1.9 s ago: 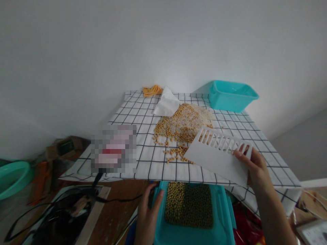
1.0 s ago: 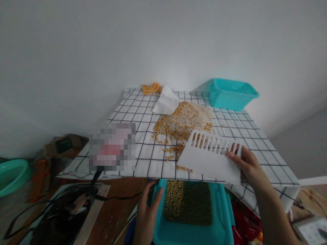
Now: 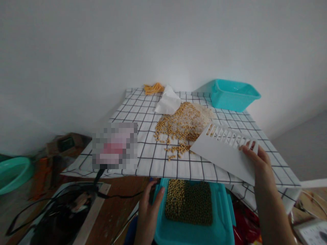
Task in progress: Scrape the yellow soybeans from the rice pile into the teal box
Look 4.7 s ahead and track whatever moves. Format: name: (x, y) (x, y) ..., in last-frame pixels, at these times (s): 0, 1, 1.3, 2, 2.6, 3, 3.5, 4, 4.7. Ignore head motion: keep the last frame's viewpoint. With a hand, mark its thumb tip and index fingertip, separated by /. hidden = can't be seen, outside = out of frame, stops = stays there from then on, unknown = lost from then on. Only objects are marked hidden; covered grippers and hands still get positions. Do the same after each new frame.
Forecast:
white slotted plastic scraper: (227, 151) (228, 150) (226, 152) (223, 152) (224, 151) (224, 152) (224, 152) (223, 152) (218, 153)
right hand: (243, 147)/(243, 148) (244, 146)/(246, 149) (242, 147)/(243, 150) (240, 149)/(240, 149) (240, 149)/(240, 150) (240, 149)/(240, 150) (240, 149)/(240, 150) (239, 150)/(240, 150) (235, 152)/(234, 149)

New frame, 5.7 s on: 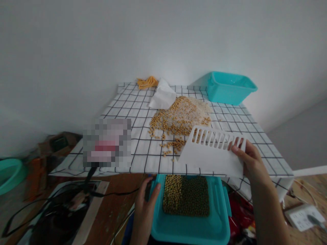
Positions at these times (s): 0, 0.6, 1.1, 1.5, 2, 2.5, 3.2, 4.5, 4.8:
white slotted plastic scraper: (214, 150) (209, 149) (217, 148) (221, 144) (221, 145) (219, 146) (222, 146) (218, 146) (218, 146)
right hand: (232, 148)/(232, 146) (225, 149)/(225, 149) (232, 146)/(233, 145) (237, 141)/(239, 144) (236, 141)/(238, 145) (234, 143)/(237, 146) (238, 142)/(240, 145) (233, 144)/(236, 146) (233, 145)/(235, 145)

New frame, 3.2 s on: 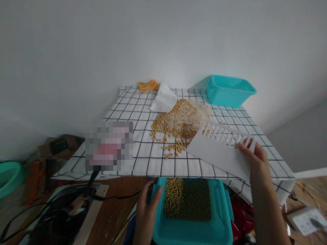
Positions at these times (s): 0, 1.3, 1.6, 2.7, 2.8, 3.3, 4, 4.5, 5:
white slotted plastic scraper: (223, 148) (219, 148) (219, 149) (216, 149) (215, 148) (209, 148) (197, 145) (188, 144) (195, 152)
small bunch of yellow soybeans: (176, 148) (175, 148) (175, 148) (175, 149) (175, 149) (173, 151) (171, 156) (172, 160) (175, 172)
right hand: (239, 144)/(241, 147) (234, 146)/(237, 148) (234, 147)/(236, 147) (231, 148)/(235, 151) (231, 147)/(235, 151) (225, 148)/(230, 153) (212, 143)/(212, 143) (203, 141)/(200, 137) (211, 147)/(208, 144)

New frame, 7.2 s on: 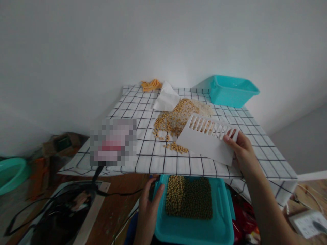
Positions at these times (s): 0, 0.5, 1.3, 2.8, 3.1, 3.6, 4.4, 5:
white slotted plastic scraper: (209, 138) (208, 139) (207, 141) (206, 145) stops
small bunch of yellow soybeans: (178, 148) (177, 150) (178, 154) (179, 162) stops

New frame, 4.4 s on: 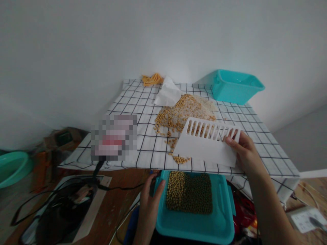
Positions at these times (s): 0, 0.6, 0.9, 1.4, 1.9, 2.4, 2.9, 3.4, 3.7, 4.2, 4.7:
white slotted plastic scraper: (208, 142) (208, 141) (208, 142) (208, 142) (208, 141) (206, 139) (204, 139) (202, 142) (201, 144) (201, 146) (202, 147)
right hand: (226, 139)/(224, 135) (226, 139)/(224, 135) (225, 140)/(224, 135) (225, 139)/(223, 137) (225, 138)/(225, 137) (224, 138)/(223, 138) (222, 138)/(221, 138) (219, 140)/(218, 139) (219, 142)/(218, 140) stops

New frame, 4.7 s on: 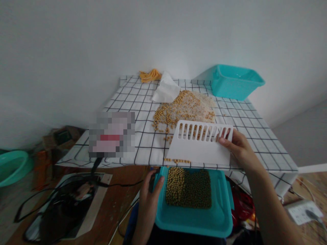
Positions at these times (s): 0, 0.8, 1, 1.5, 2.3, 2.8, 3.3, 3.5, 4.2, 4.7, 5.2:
white slotted plastic scraper: (200, 143) (201, 143) (201, 144) (201, 144) (198, 140) (200, 143) (201, 145) (208, 135) (204, 136) (212, 131) (209, 129)
small bunch of yellow soybeans: (177, 161) (177, 161) (177, 162) (176, 179) hidden hidden hidden hidden hidden hidden hidden
right hand: (219, 139)/(218, 138) (219, 140)/(218, 137) (219, 140)/(217, 138) (219, 140)/(218, 137) (215, 138)/(212, 135) (218, 140)/(217, 138) (219, 140)/(220, 139) (226, 134)/(228, 135) (221, 133)/(224, 136) (228, 129)/(230, 134) (225, 130)/(228, 133)

